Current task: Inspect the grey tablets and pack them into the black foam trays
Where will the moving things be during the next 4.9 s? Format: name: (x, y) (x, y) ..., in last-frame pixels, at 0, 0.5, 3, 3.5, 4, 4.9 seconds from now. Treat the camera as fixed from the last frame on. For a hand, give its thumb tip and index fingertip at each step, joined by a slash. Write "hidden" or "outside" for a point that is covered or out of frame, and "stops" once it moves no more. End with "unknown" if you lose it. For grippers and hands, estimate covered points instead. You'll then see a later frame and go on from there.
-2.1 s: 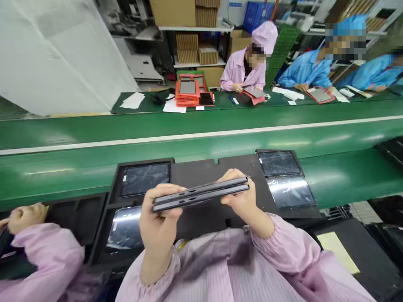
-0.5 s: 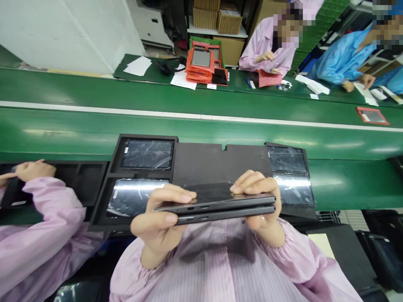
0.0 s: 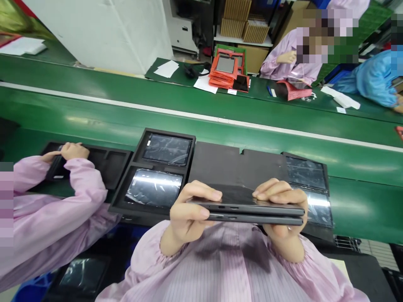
grey tablet: (246, 220) (244, 218) (252, 207) (263, 198) (249, 184) (238, 236)
grey tablet: (246, 207) (244, 207) (244, 203) (254, 195) (241, 182) (234, 221)
left hand: (215, 212)/(206, 219) (218, 213)/(205, 197) (243, 260)/(240, 187) (250, 291)/(250, 197) (240, 230)/(245, 180) (236, 246)/(239, 214)

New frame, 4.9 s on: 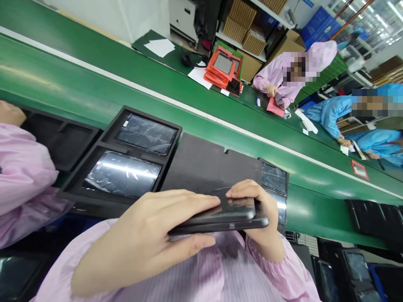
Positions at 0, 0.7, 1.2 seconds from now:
grey tablet: (217, 225) (222, 200) (222, 200)
grey tablet: (215, 211) (218, 191) (217, 191)
left hand: (215, 233)/(221, 205) (199, 200)/(202, 190) (208, 196)/(205, 189)
right hand: (233, 217)/(228, 199) (227, 199)/(240, 183) (228, 199)/(240, 183)

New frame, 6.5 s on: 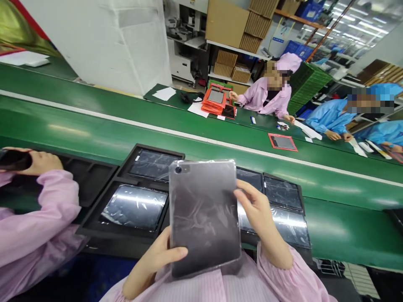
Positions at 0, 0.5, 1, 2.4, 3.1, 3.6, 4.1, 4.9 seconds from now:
grey tablet: (249, 193) (249, 193) (249, 193) (249, 193) (249, 193) (249, 193) (249, 193) (271, 207)
grey tablet: (205, 218) (216, 221) (193, 197) (212, 207) (197, 205) (189, 203) (190, 193) (206, 201)
black foam tray: hidden (219, 202) (219, 202) (219, 202) (219, 202) (219, 202) (219, 202) (236, 206)
left hand: (188, 247)/(187, 228) (195, 243)/(195, 219) (183, 216)/(178, 202) (190, 238)/(187, 230) (187, 222)/(195, 205) (178, 180)/(173, 183) (178, 175)/(175, 170) (171, 206)/(170, 199)
right hand: (230, 185)/(224, 183) (241, 204)/(238, 215) (247, 225)/(246, 222) (281, 258)/(274, 249) unknown

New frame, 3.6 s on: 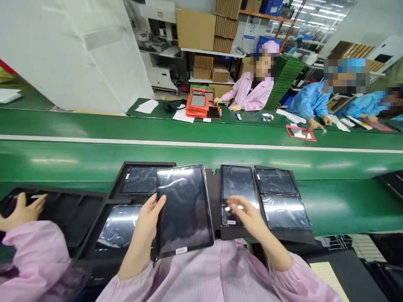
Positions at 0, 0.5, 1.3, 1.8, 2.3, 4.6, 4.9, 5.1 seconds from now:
grey tablet: (239, 193) (239, 193) (258, 197) (284, 221) (305, 224) stops
grey tablet: (184, 210) (183, 199) (200, 204) (243, 186) (289, 187) (285, 183) stops
black foam tray: (215, 201) (215, 201) (231, 203) (260, 207) (294, 204) (286, 199) stops
grey tablet: hidden hidden (171, 195) (177, 208) (176, 205) (245, 206) (255, 235) (255, 226)
grey tablet: hidden hidden hidden (284, 208) (284, 208) (270, 220) (284, 246) (273, 234)
left hand: (169, 189)/(166, 193) (172, 184)/(168, 179) (169, 216)/(168, 209) (169, 190)/(164, 188) (170, 194)/(163, 189) (232, 222)/(212, 232) (246, 244)/(231, 234) (252, 237)/(240, 224)
right hand: (228, 203)/(226, 199) (231, 184)/(241, 169) (253, 201)/(253, 203) (283, 238)/(276, 239) (273, 232)/(280, 242) (291, 238)/(272, 222) (291, 251)/(273, 233) (263, 235)/(265, 219)

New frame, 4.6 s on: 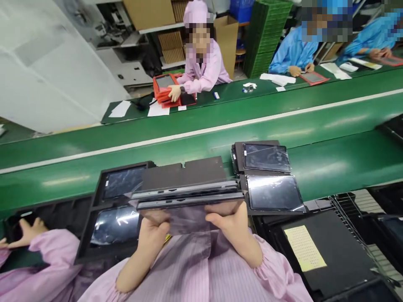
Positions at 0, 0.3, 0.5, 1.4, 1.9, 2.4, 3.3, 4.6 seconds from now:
grey tablet: (187, 192) (189, 220) (191, 211) (187, 208) (187, 210) (185, 210) (185, 220) (190, 230)
grey tablet: (190, 204) (189, 229) (188, 218) (187, 215) (185, 218) (187, 217) (185, 228) (179, 240)
left hand: (170, 210)/(164, 221) (168, 231)/(172, 221) (171, 224)/(169, 212) (168, 224)/(168, 212) (171, 228)/(169, 215) (173, 229)/(169, 215) (175, 232)/(167, 215) (169, 258)/(169, 233)
right hand: (201, 220)/(210, 203) (200, 233)/(210, 213) (193, 218)/(208, 201) (224, 200)/(211, 198) (180, 215)/(202, 187) (199, 208)/(204, 185) (192, 228)/(211, 194) unknown

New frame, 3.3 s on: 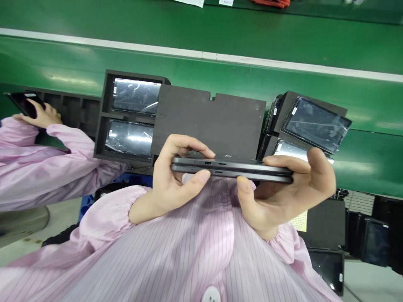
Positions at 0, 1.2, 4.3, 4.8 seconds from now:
grey tablet: (232, 164) (231, 176) hidden (347, 186)
grey tablet: (232, 174) (231, 189) hidden (366, 199)
left hand: (215, 172)/(208, 149) (204, 196)/(206, 171) unknown

